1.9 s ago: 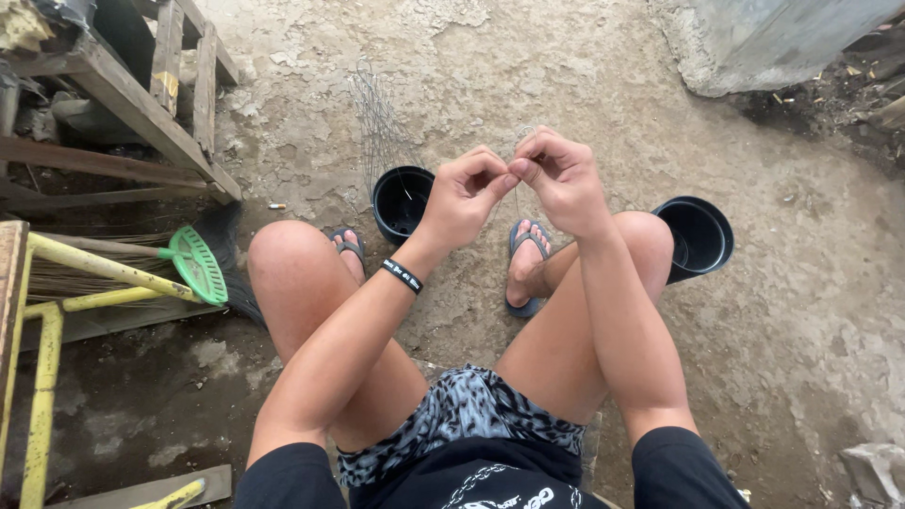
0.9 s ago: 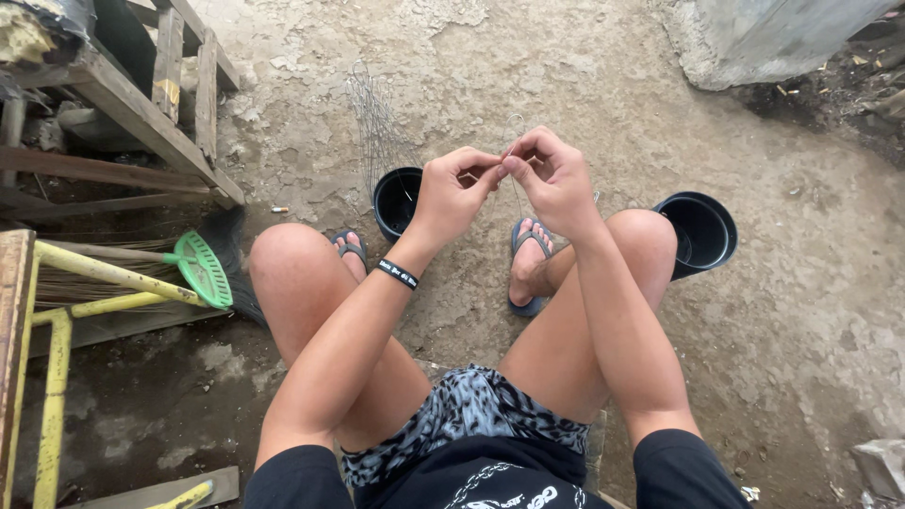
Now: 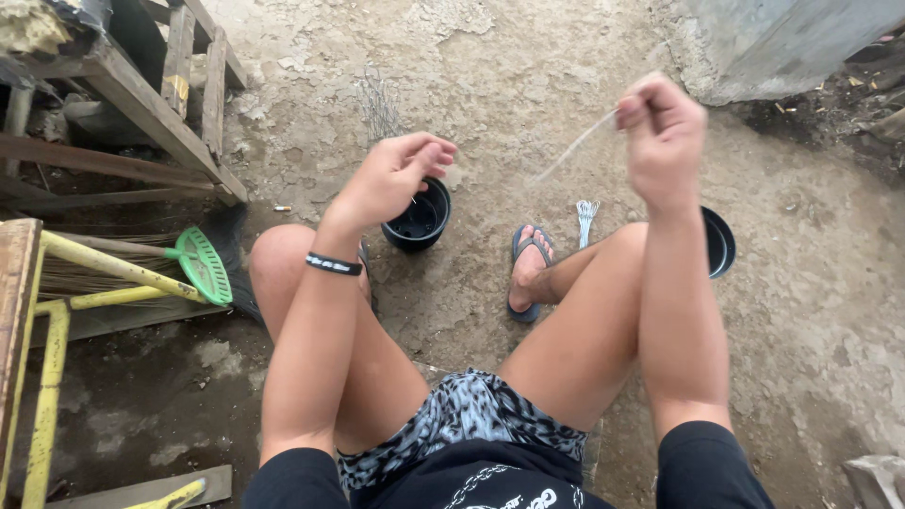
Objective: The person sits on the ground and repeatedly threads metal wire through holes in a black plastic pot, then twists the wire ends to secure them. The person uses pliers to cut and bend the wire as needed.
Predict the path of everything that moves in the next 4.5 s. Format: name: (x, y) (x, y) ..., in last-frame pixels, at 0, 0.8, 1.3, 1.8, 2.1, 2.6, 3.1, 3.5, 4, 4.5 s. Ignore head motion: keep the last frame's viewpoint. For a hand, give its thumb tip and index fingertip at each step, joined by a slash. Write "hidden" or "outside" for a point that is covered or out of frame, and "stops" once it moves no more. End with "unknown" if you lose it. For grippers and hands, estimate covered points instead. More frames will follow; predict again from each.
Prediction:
thin metal wire pot hanger: (594, 127) (615, 113) (623, 122) (598, 141) (582, 138) (568, 143) (592, 136) (606, 141) (583, 124) (506, 159)
left hand: (440, 149)/(456, 148) (454, 183)/(467, 193) (456, 211)/(460, 219) (385, 198)/(381, 198) (380, 194)/(372, 196) (387, 232)/(390, 218) (422, 239)/(420, 229) (421, 243)/(414, 240) (404, 227)/(398, 219) (513, 169)/(510, 128)
right hand: (624, 98)/(621, 116) (707, 62)/(695, 75) (686, 77)/(681, 90) (623, 110)/(622, 121) (616, 118)/(616, 127) (633, 111)/(645, 129) (664, 91)/(663, 110) (689, 87)/(684, 112) (624, 93)/(641, 106) (507, 149)/(519, 146)

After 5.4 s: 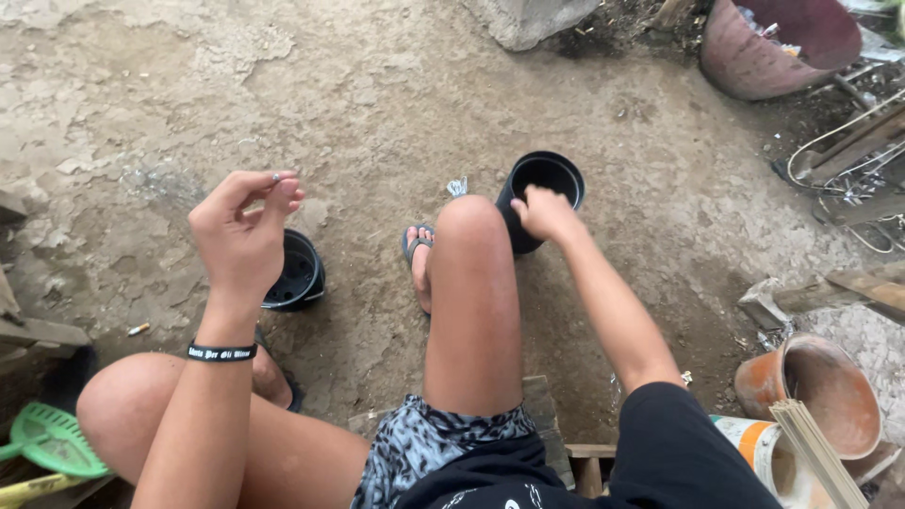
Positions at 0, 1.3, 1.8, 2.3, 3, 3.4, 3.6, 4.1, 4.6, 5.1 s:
thin metal wire pot hanger: (276, 184) (156, 89) (246, 48) (309, 87) (291, 138) (281, 149) (285, 144) (306, 138) (296, 129) (332, 110)
black plastic pot: (546, 185) (347, 279) (339, 268) (339, 268) (339, 268) (342, 262) (333, 251) stops
left hand: (287, 182)/(286, 179) outside outside outside (256, 307)/(264, 289) (297, 335)/(302, 328) (281, 305)/(288, 302) (245, 279)/(250, 275) (236, 288)/(239, 284) (248, 287)/(253, 284)
right hand: (511, 200)/(526, 196) (374, 350)/(364, 333) (389, 144)/(388, 97) (402, 169)/(397, 171) (384, 184)/(380, 189) (381, 194)/(378, 202) (386, 195)/(377, 199) (405, 193)/(397, 197) (383, 195)/(381, 196) (377, 191)/(374, 192)

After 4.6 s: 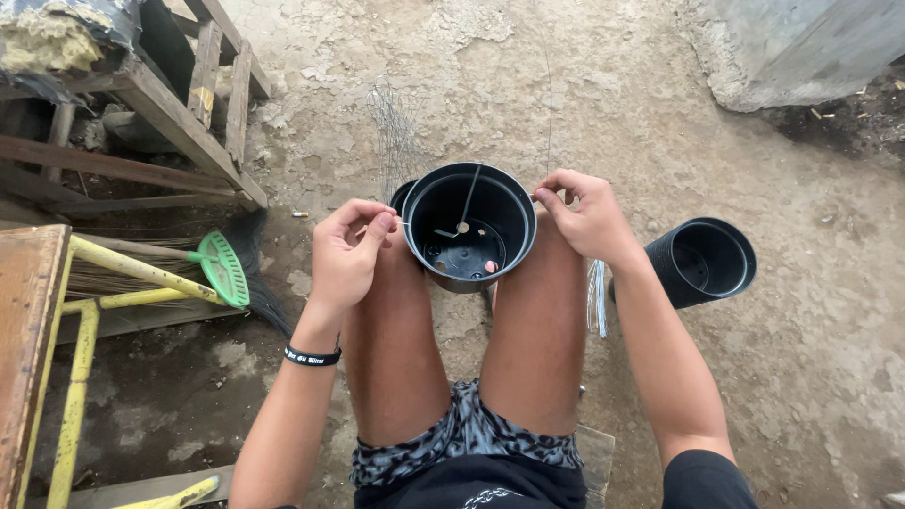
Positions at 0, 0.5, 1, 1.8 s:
thin metal wire pot hanger: (498, 106) (536, 100) (488, 97) (524, 79)
left hand: (387, 216)/(391, 214) (396, 220)/(401, 220) (396, 220)/(401, 216) (409, 226)/(412, 223)
right hand: (540, 193)/(536, 194) (535, 187)/(532, 188) (539, 204)/(529, 194) (510, 210)/(527, 175)

